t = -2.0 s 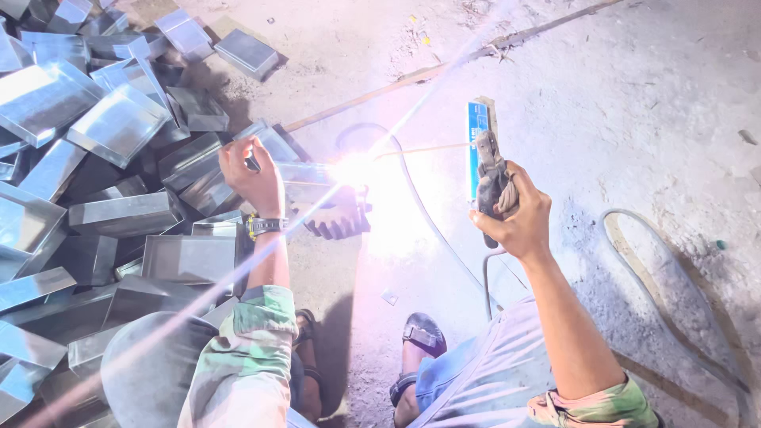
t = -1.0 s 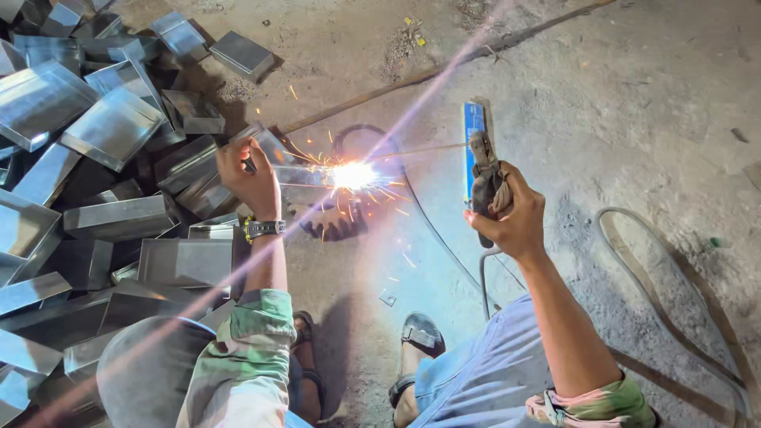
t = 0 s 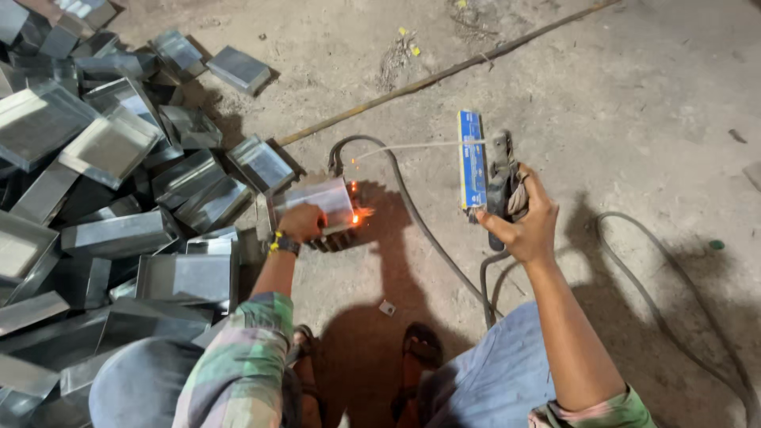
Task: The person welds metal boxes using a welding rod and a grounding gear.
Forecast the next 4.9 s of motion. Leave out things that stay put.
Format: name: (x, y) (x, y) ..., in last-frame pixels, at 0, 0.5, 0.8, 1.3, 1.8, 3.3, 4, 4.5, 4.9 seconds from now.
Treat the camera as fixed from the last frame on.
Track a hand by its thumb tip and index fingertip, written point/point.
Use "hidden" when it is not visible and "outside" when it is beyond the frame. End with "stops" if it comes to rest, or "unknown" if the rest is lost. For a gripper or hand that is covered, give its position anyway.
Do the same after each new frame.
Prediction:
electrode holder with welding rod: (503, 190) (493, 191) (500, 191) (490, 194) (485, 194) (481, 190) (474, 192) stops
rectangular sheet metal box: (314, 208) (314, 208) (306, 188) (304, 188) (296, 187) stops
left hand: (320, 236)/(321, 226) (304, 183)/(302, 183) (297, 174)/(297, 176) (272, 184)/(266, 195) (237, 192)/(225, 192) (229, 196)/(222, 197) stops
right hand: (480, 207)/(504, 168) (473, 214)/(496, 171) (475, 212)/(501, 169) (474, 219)/(493, 172) (471, 219)/(490, 170) (464, 216)/(478, 174) (463, 223)/(479, 170) (462, 223)/(478, 172) (463, 226)/(481, 177)

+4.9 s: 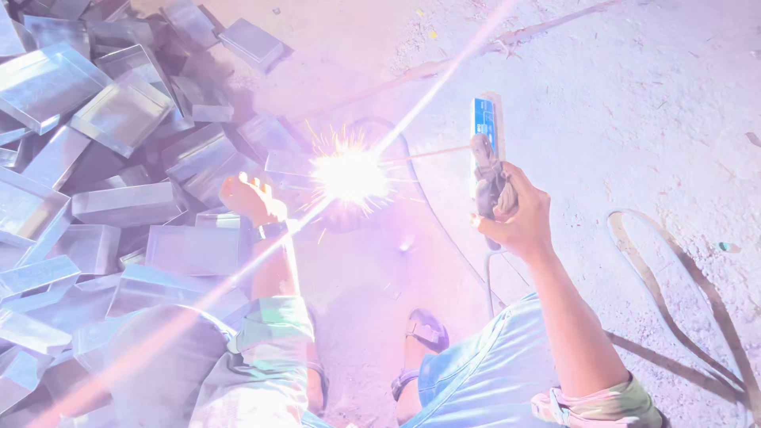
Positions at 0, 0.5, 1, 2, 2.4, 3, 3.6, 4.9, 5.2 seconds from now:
rectangular sheet metal box: (303, 174) (303, 174) (308, 178) (315, 184) stops
left hand: (239, 174)/(233, 177) (243, 178)/(239, 179) (289, 163)/(284, 166) (320, 167)/(318, 166) (248, 126)/(248, 130) (228, 118)/(233, 127) (227, 119)/(232, 127) (238, 117)/(241, 126) (238, 117)/(239, 126)
right hand: (475, 218)/(495, 171) (472, 215)/(487, 168) (478, 210)/(502, 161) (478, 210)/(500, 164) (468, 214)/(492, 165) (467, 214)/(483, 170) (462, 214)/(478, 171) (460, 213)/(484, 163) (459, 214)/(474, 175)

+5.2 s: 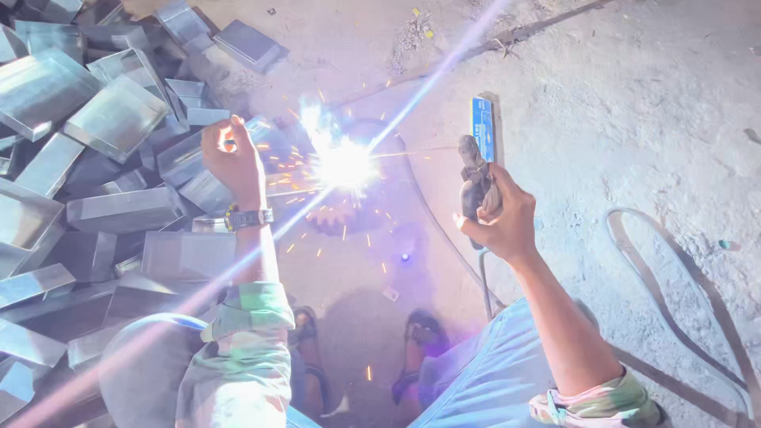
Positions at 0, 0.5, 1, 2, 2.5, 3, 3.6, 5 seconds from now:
electrode holder with welding rod: (476, 190) (478, 188) (476, 189) (526, 173) (572, 173) (616, 179) (506, 185) (499, 193)
rectangular sheet metal box: (307, 187) (307, 187) (307, 187) (307, 187) (323, 189) outside outside outside
rectangular sheet metal box: (189, 257) (189, 257) (189, 257) (189, 257) (189, 257) (189, 257) (192, 268) (323, 174)
left hand: (235, 119)/(237, 128) (234, 115)/(237, 130) (232, 115)/(237, 127) (270, 124)/(267, 121) (329, 186)/(320, 180) (316, 26)/outside (267, 267)/(230, 263) (372, 192)/(359, 185)
right hand: (459, 215)/(473, 175) (461, 214)/(488, 163) (460, 214)/(489, 164) (496, 190)/(527, 158) (538, 186)/(576, 157) (586, 184)/(613, 176) (486, 202)/(510, 167) (477, 208)/(522, 176)

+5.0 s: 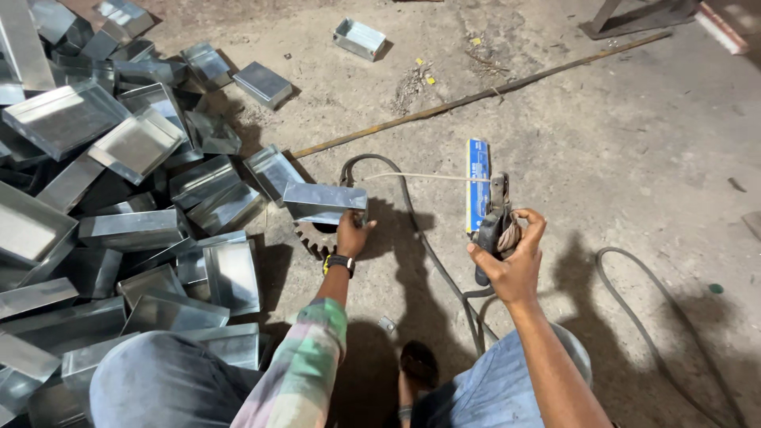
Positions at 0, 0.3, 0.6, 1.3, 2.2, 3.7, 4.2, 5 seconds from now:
electrode holder with welding rod: (495, 228) (487, 228) (480, 228) (478, 227) (490, 225) (479, 234) (478, 234) (488, 231)
left hand: (372, 222)/(359, 215) (296, 242)/(287, 238) (258, 236)/(251, 236) (257, 237)/(247, 240) (302, 200)/(294, 204) (254, 160)/(255, 160) (259, 159)/(257, 159) (330, 224)/(323, 184)
right hand: (473, 243)/(517, 213) (469, 245)/(510, 213) (463, 245)/(497, 212) (458, 245)/(494, 211) (468, 240)/(507, 210) (461, 250)/(492, 217) (456, 253)/(491, 218) (466, 246)/(509, 214)

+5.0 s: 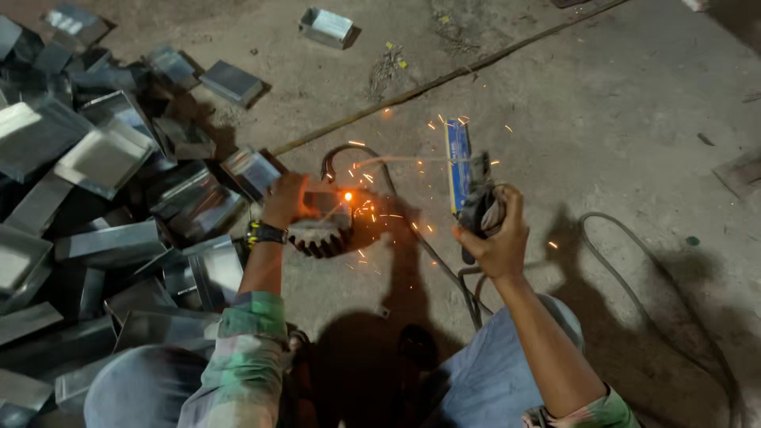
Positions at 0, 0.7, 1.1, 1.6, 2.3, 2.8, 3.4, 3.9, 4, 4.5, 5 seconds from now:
electrode holder with welding rod: (477, 207) (472, 213) (471, 211) (465, 215) (460, 212) (458, 212) (450, 216) (408, 246) (406, 259) (496, 206) (460, 214)
rectangular sheet metal box: (315, 203) (313, 215) (307, 196) (305, 189) (303, 187) stops
left hand: (317, 212)/(307, 172) (315, 201)/(327, 212) (296, 183)/(292, 182) (288, 184)/(288, 195) (211, 183)/(211, 188) (211, 183)/(212, 190) (288, 205)/(297, 188) (289, 210)/(300, 187) (288, 211)/(299, 188) (287, 207)/(296, 185) (237, 185)/(234, 167)
right hand: (456, 224)/(497, 189) (452, 233)/(484, 195) (450, 229)/(484, 192) (446, 234)/(476, 194) (442, 233)/(471, 192) (440, 236)/(469, 192) (430, 234)/(452, 193) (407, 264)/(413, 222) (413, 260)/(421, 216) (475, 218)/(506, 190) (443, 233)/(472, 192)

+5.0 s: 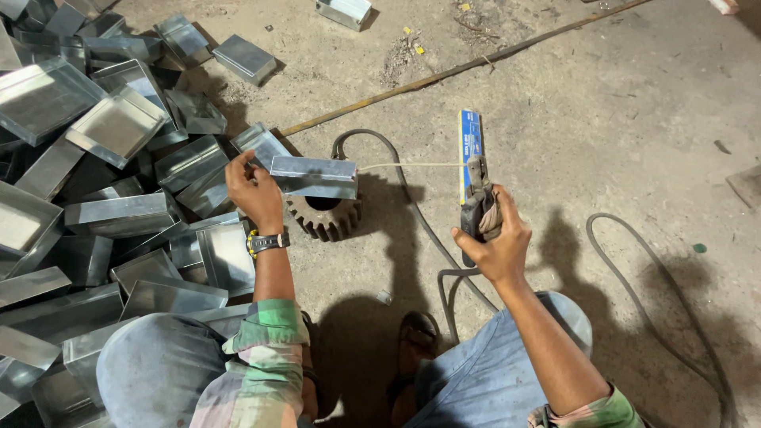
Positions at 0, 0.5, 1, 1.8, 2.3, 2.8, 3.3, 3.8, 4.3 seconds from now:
rectangular sheet metal box: (314, 177) (314, 177) (314, 177) (314, 177) (313, 180) (327, 170) (326, 191) stops
left hand: (255, 171)/(253, 154) (248, 171)/(248, 155) (246, 173)/(248, 159) (251, 171)/(250, 157) (270, 174)/(259, 174) (317, 159)/(311, 160) (329, 176)/(328, 175) (303, 149)/(303, 146) (297, 141)/(294, 139)
right hand: (458, 228)/(489, 188) (455, 230)/(479, 193) (448, 229)/(477, 187) (453, 231)/(480, 189) (448, 230)/(484, 189) (457, 226)/(488, 192) (447, 232)/(481, 191) stops

